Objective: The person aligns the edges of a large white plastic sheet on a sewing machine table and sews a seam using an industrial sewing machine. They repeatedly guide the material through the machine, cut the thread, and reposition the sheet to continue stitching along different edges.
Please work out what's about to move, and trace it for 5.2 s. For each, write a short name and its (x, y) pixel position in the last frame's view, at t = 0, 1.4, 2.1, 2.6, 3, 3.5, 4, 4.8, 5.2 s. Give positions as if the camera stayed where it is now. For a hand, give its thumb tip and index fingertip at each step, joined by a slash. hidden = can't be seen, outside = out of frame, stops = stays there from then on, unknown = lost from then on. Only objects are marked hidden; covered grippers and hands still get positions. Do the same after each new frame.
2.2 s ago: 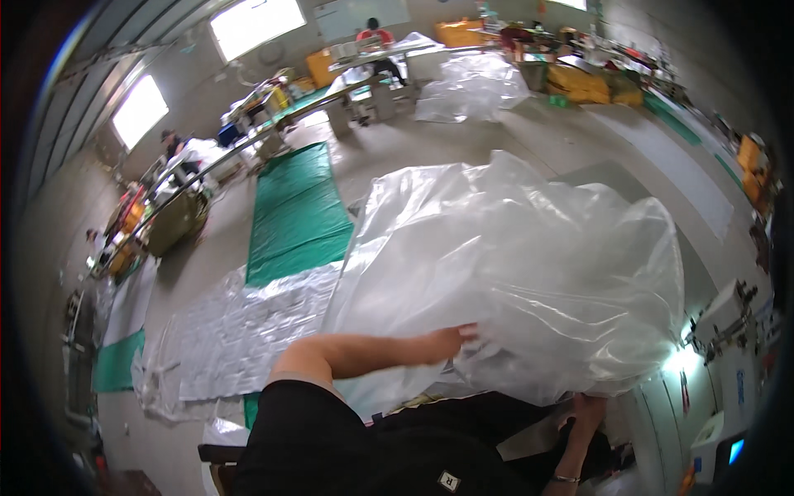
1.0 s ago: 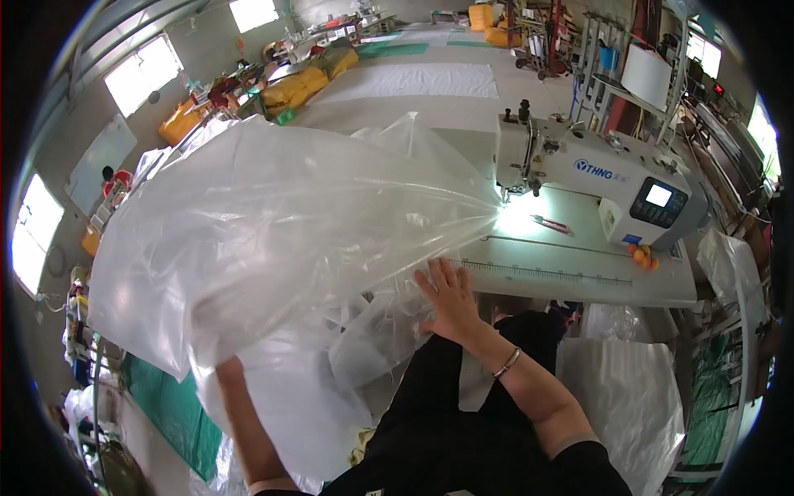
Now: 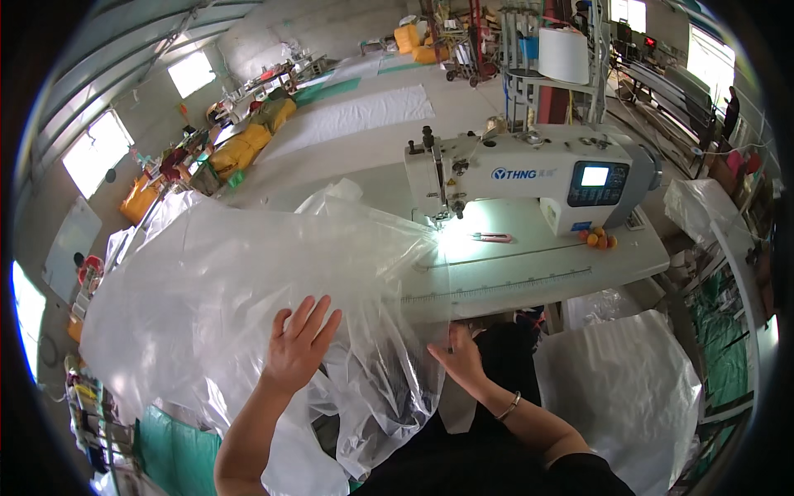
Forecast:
large translucent white plastic sheet: (261, 310) (305, 330) (306, 353) (312, 346) (326, 339) (329, 335) (321, 332) (322, 336) (325, 329)
left hand: (326, 338)/(334, 321) (389, 425)/(371, 424) (405, 425)/(389, 423) (380, 413)/(369, 416) (407, 400)/(394, 394) (443, 281)/(440, 259) (424, 251)/(425, 247) (436, 254)/(446, 239) (444, 254)/(444, 247)
right hand: (437, 344)/(443, 343) (448, 238)/(455, 242) (411, 374)/(421, 342) (449, 369)/(451, 363) (452, 348)/(453, 336) (481, 347)/(480, 345) (444, 252)/(451, 247) (447, 263)/(447, 256) (462, 294)/(460, 283)

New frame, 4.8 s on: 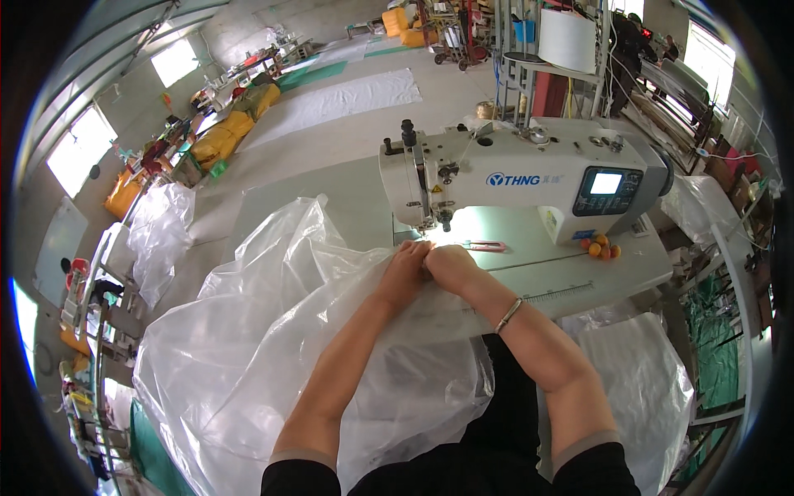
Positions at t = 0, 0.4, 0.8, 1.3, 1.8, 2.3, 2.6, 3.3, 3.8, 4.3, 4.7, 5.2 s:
large translucent white plastic sheet: (298, 353) (300, 349) (302, 347) (305, 347) (294, 354) (294, 351) (295, 350) (298, 351) (298, 343) (300, 339) (300, 337) (312, 364)
left hand: (420, 263)/(431, 246) (429, 264)/(429, 255) (430, 278)/(422, 263) (438, 279)/(432, 266) (428, 276)/(428, 259) (423, 260)/(414, 242) (413, 253)/(407, 239) (421, 274)/(430, 258) (417, 271)/(426, 258) (421, 267)/(423, 260) (417, 258)/(413, 256) (405, 381)/(406, 368)
right hand: (433, 271)/(433, 262) (448, 308)/(447, 295) (654, 177)/(655, 175) (666, 210)/(668, 209) (437, 260)/(441, 263) (432, 256)/(435, 254) (430, 263)/(430, 260) (440, 279)/(434, 273) (436, 277)/(439, 274) (430, 281)/(431, 281) (429, 273)/(427, 273) (472, 335)/(476, 322)

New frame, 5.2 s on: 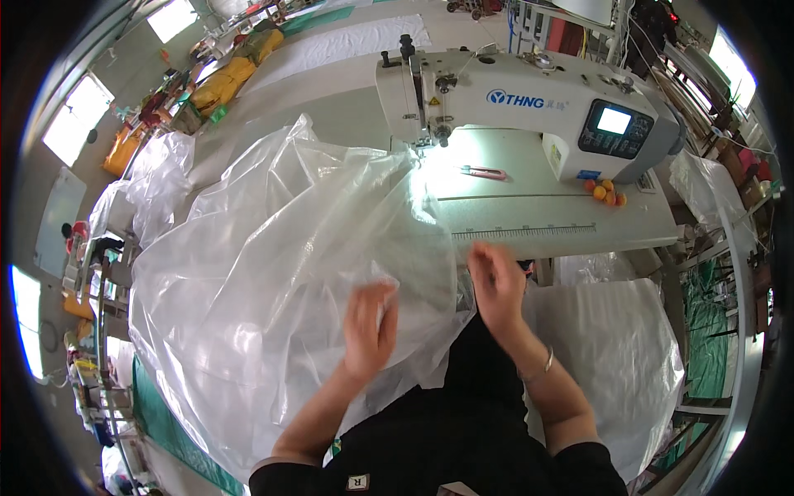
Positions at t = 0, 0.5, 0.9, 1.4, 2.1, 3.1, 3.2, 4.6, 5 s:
large translucent white plastic sheet: (298, 285) (292, 307) (286, 300) (277, 318) (269, 297) (272, 269) (273, 267) (270, 258) (260, 259)
left hand: (395, 308)/(396, 293) (387, 369)/(380, 354) (405, 377)/(410, 369) (404, 390)/(415, 382) (422, 395)/(410, 394) (406, 336)/(396, 340) (408, 329)/(398, 332) (414, 230)/(421, 215) (398, 173)/(404, 161)
right hand: (468, 263)/(473, 249) (418, 367)/(425, 352) (423, 359)/(428, 350) (413, 416)/(420, 410) (382, 332)/(382, 334) (432, 206)/(438, 204) (433, 203)/(439, 202) (429, 243)/(434, 232) (415, 202)/(425, 200)

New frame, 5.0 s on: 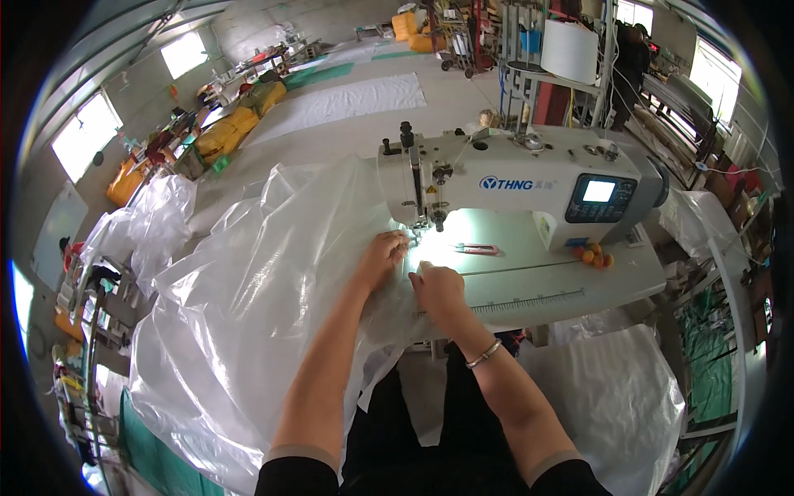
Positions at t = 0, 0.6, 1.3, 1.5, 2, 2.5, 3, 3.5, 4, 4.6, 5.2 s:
large translucent white plastic sheet: (267, 322) (275, 329) (244, 339) (240, 349) (262, 342) (282, 342) (270, 347) (275, 337) (275, 331) (273, 322) (279, 325)
left hand: (399, 249)/(405, 237) (319, 418)/(312, 424) (222, 412)/(211, 400) (256, 423)/(240, 405) (275, 391)/(270, 387) (403, 416)/(402, 404) (399, 420)/(405, 413) (428, 427)/(433, 418) (421, 433)/(426, 421) (419, 361)/(418, 359) (425, 333)/(429, 323)
right hand: (415, 277)/(424, 274) (395, 389)/(402, 377) (293, 374)/(295, 375) (331, 395)/(331, 398) (401, 441)/(407, 446) (434, 415)/(452, 400) (411, 433)/(401, 423) (384, 388)/(385, 386) (432, 306)/(437, 296) (430, 288)/(434, 285) (438, 297)/(440, 297)

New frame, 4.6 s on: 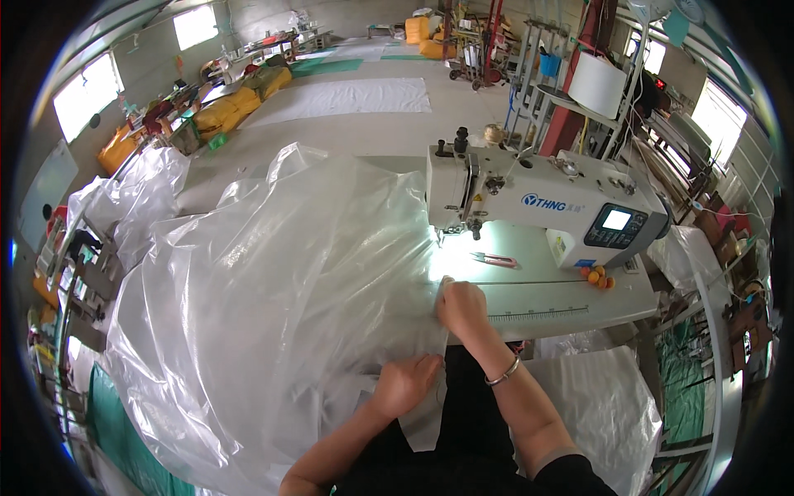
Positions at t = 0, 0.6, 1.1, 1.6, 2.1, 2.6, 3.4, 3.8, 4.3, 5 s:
large translucent white plastic sheet: (279, 316) (286, 320) (279, 308) (271, 299) (281, 303) (280, 303) (278, 300) (278, 300) (268, 308) (263, 311)
pink thread snips: (496, 260) (496, 260) (496, 260) (496, 260) (496, 260) (496, 260) (496, 260) (496, 260) (471, 253) (439, 243)
left hand: (437, 366)/(436, 364) (442, 338)/(445, 329) (423, 294)/(433, 284) (413, 253)/(424, 244) (445, 293)/(448, 278) (444, 285)/(444, 270) (443, 282)/(443, 270) (449, 294)/(446, 273) (420, 252)/(421, 245) (394, 257)/(392, 254)
right hand: (446, 293)/(448, 290) (453, 303)/(454, 303) (443, 307)/(448, 308) (431, 281)/(440, 269) (463, 267)/(464, 267) (476, 228)/(474, 234) (474, 226)/(475, 235) (476, 231)/(478, 232) (483, 266)/(486, 262) (431, 262)/(431, 253)

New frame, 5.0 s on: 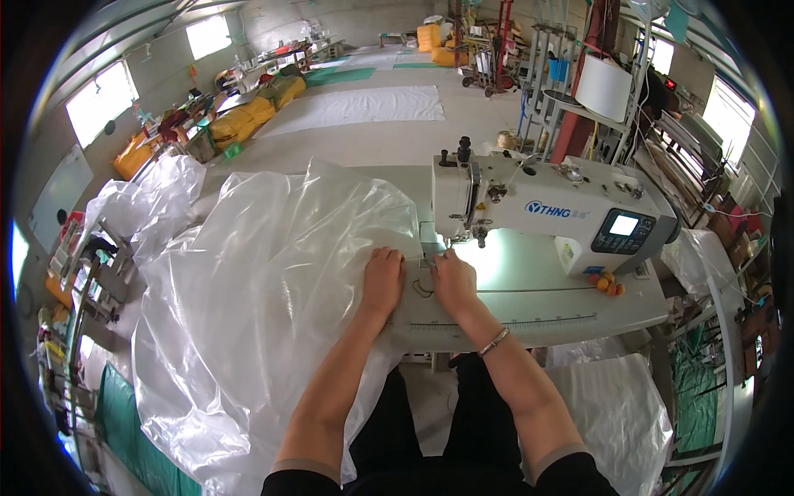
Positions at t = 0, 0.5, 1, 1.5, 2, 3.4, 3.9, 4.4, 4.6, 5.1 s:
large translucent white plastic sheet: (273, 316) (265, 338) (317, 373) (325, 406) (305, 407) (355, 405) (403, 392) (408, 395) (384, 397) (370, 442)
pink thread snips: (445, 250) (493, 287) stops
left hand: (401, 265)/(399, 262) (407, 385)/(404, 377) (277, 358)/(262, 330) (235, 287)/(215, 272) (237, 280)/(242, 278) (248, 312)/(252, 318) (227, 313)/(232, 313) (228, 310)/(233, 311) (224, 309)/(225, 315) (379, 343)/(376, 340)
right hand: (438, 269)/(438, 261) (424, 344)/(428, 338) (521, 389)/(519, 388) (562, 374)/(557, 368) (523, 440)/(529, 421) (598, 342)/(590, 336) (588, 336)/(587, 338) (585, 331)/(592, 333) (574, 351)/(579, 350) (401, 358)/(406, 344)

